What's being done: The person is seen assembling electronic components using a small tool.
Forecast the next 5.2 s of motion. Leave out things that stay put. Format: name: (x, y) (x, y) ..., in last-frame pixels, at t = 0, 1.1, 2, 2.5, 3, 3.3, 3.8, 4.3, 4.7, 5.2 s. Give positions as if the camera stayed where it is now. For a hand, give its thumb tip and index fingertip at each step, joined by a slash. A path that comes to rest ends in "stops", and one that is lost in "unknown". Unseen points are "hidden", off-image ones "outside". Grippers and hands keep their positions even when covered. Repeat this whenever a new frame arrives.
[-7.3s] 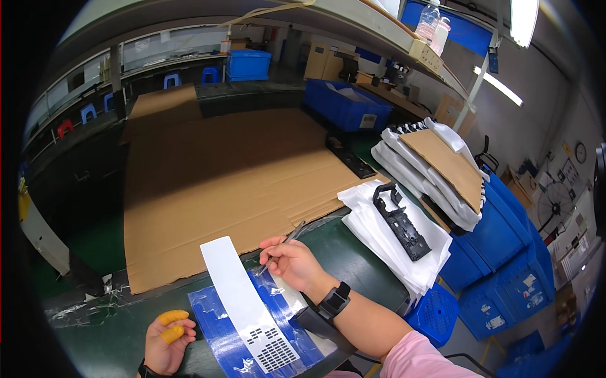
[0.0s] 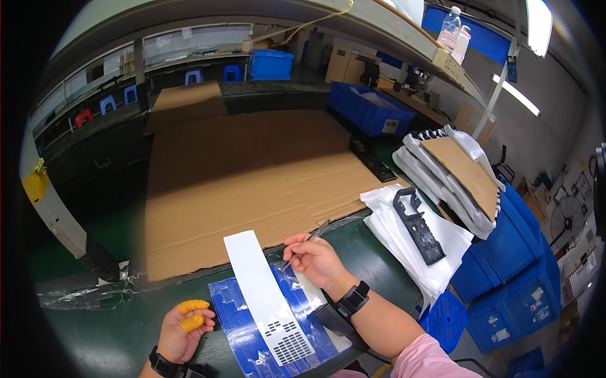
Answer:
metal tweezers: (306, 245) (380, 174) (290, 209) (282, 335) (317, 303) (318, 303) (314, 307) (261, 330) (268, 333) (265, 335)
black plastic device housing: (373, 162) (368, 158) (295, 172) (194, 317) (205, 317) (211, 317) (207, 318) (205, 315) stops
left hand: (199, 316)/(203, 305) (205, 313)/(208, 301) (208, 310)/(213, 297) (198, 324)/(186, 299) (203, 332)/(200, 308) (206, 332)/(207, 310) (205, 330)/(206, 310) (199, 332)/(201, 307) stops
right hand: (295, 246)/(290, 241) (391, 170)/(391, 171) (302, 201)/(294, 197) (269, 350)/(280, 323) (298, 309)/(289, 305) (304, 311)/(301, 305) (300, 313)/(298, 306) (252, 344)/(239, 337) (257, 345)/(250, 332) (255, 346)/(248, 332)

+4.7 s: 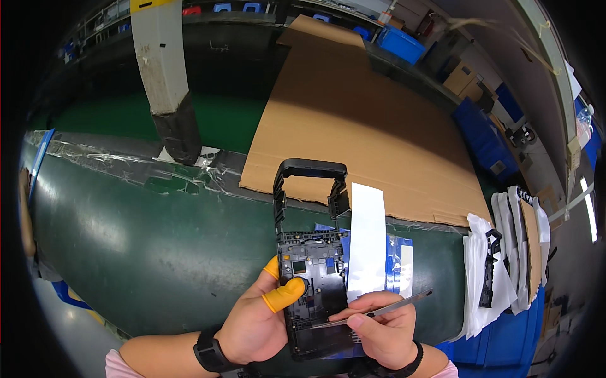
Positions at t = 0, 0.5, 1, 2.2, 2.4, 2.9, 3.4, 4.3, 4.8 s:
metal tweezers: (374, 311) (369, 311) (370, 311) (404, 298) (401, 300) (397, 301) (381, 298) stops
black plastic device housing: (313, 261) (312, 260) (311, 260) (301, 253) (299, 255) (323, 272) stops
left hand: (302, 281)/(309, 249) (302, 283)/(305, 250) (305, 286)/(306, 250) (276, 262)/(292, 238) (276, 264)/(288, 239) (302, 286)/(308, 256) (298, 288)/(302, 257) (299, 289)/(302, 257) (296, 284)/(303, 254)
right hand: (352, 320)/(350, 301) (349, 320)/(348, 302) (350, 320)/(346, 301) (383, 299)/(380, 291) (381, 299)/(378, 291) (372, 306)/(366, 289) (357, 307)/(350, 291) (355, 305)/(349, 289) (351, 301)/(345, 286)

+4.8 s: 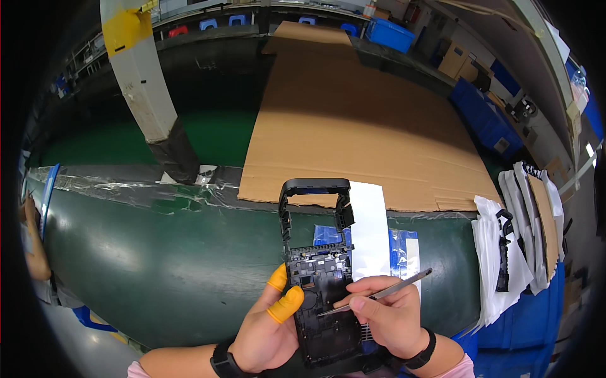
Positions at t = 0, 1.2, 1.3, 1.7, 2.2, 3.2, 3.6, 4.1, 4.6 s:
metal tweezers: (377, 295) (407, 242) (411, 239) (464, 265) (457, 273) (396, 281) (386, 286) stops
left hand: (296, 288)/(304, 259) (143, 204)/(149, 189) (161, 229)/(167, 208) (237, 249)/(251, 237) (227, 227)/(251, 226) (252, 259)/(272, 248) (253, 277)/(272, 262) (259, 272)/(279, 259) (256, 286)/(277, 267)
right hand: (354, 300)/(348, 286) (401, 242)/(396, 242) (407, 237)/(402, 239) (457, 264)/(453, 265) (457, 270)/(454, 265) (409, 291)/(420, 257) unknown

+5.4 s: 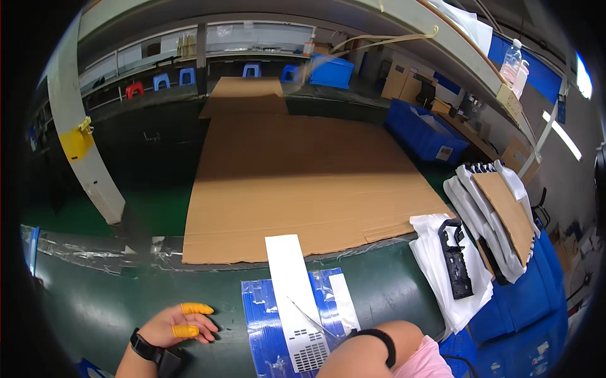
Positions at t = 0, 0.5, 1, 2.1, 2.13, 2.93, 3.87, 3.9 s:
metal tweezers: (314, 321) (314, 321) (314, 321) hidden hidden (296, 277) stops
left hand: (197, 330)/(208, 312) (191, 328)/(200, 308) (209, 323)/(231, 319) (214, 323)/(235, 320) stops

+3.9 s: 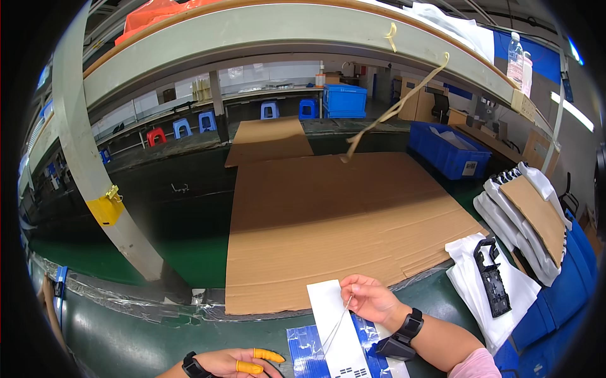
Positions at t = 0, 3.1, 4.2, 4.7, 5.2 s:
metal tweezers: (338, 323) hidden (313, 315) (321, 319) (328, 323)

